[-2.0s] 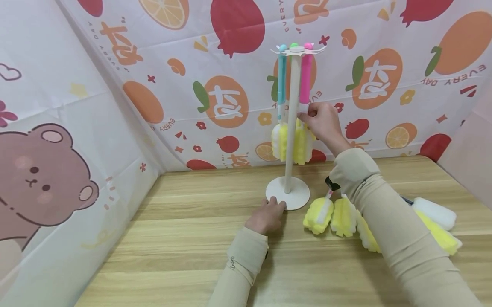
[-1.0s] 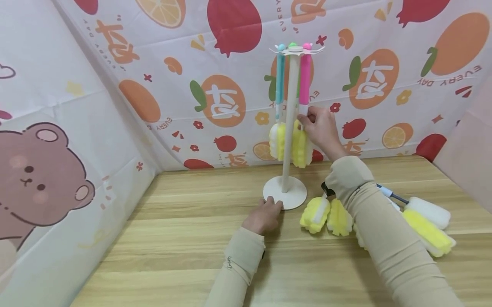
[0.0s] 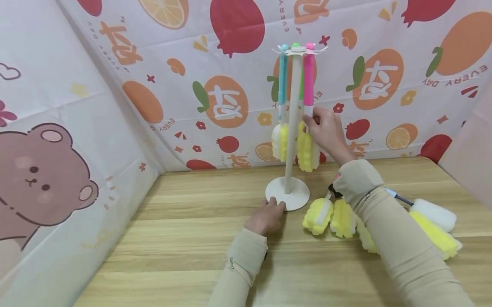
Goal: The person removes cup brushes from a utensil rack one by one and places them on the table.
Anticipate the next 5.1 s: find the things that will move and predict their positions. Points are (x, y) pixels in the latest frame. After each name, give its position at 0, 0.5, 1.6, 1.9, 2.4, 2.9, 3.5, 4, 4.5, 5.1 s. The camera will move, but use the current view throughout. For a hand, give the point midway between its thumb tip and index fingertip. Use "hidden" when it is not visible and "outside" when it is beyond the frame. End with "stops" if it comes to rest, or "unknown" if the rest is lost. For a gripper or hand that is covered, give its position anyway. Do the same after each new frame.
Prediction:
pink-handled yellow sponge cup brush: (308, 109) (312, 107) (327, 109) (331, 112) (338, 113) (344, 116) (345, 123) (345, 127) (345, 131) (345, 136)
right hand: (294, 119) (296, 113) (311, 117) (315, 119) (323, 121) (329, 124) (330, 130) (331, 133) (332, 136) (332, 141)

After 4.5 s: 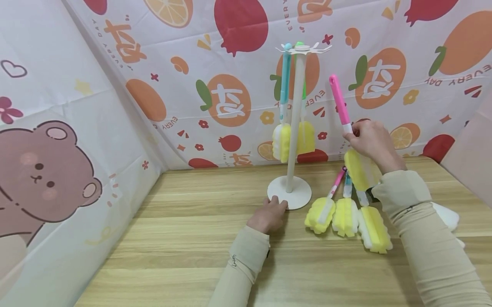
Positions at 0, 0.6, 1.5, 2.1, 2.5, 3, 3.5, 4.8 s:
pink-handled yellow sponge cup brush: (347, 130) (348, 135) (349, 142) (350, 147) (351, 151) (353, 157) (354, 163) (358, 176)
right hand: (335, 135) (334, 140) (336, 148) (339, 153) (341, 156) (344, 159) (348, 167) (352, 178)

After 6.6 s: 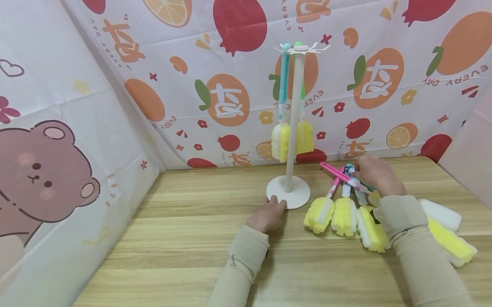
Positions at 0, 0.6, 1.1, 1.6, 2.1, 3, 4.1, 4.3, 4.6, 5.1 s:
right hand: (343, 178) (339, 178) (333, 175) (326, 159) (323, 146) (315, 135) (310, 123) (308, 124) (304, 123) (302, 121)

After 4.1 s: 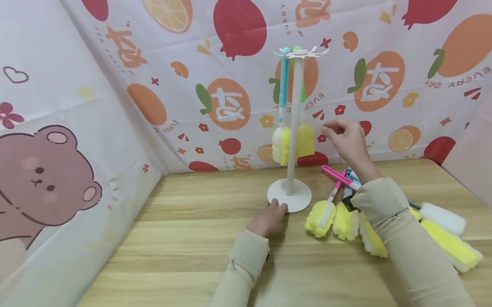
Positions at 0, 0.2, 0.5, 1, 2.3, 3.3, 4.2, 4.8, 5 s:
right hand: (310, 126) (309, 127) (304, 126) (303, 124) (293, 112) (291, 116) (292, 113) (295, 118) (298, 118)

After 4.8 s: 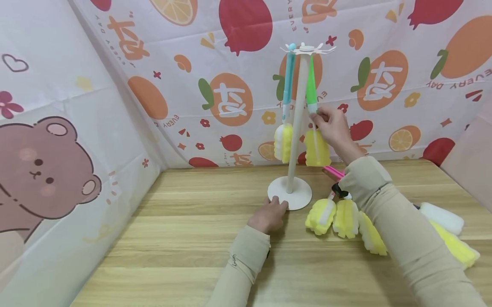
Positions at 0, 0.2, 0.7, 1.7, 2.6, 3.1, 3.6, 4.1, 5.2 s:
green-handled yellow sponge cup brush: (312, 108) (314, 109) (318, 113) (332, 119) (338, 127) (339, 132) (340, 136) (340, 144) (338, 159)
right hand: (299, 115) (301, 116) (305, 120) (318, 122) (325, 131) (325, 134) (326, 139) (328, 144) (326, 157)

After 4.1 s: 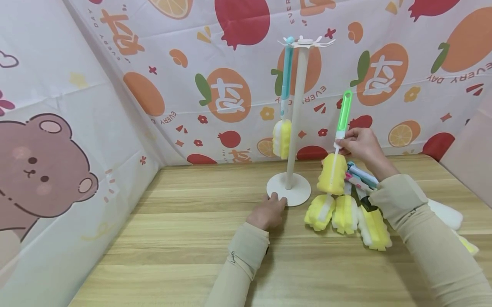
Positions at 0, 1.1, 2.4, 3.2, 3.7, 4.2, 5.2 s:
green-handled yellow sponge cup brush: (339, 140) (337, 155) (338, 172) (337, 181) (339, 184) stops
right hand: (327, 140) (325, 153) (327, 167) (323, 178) (326, 181) stops

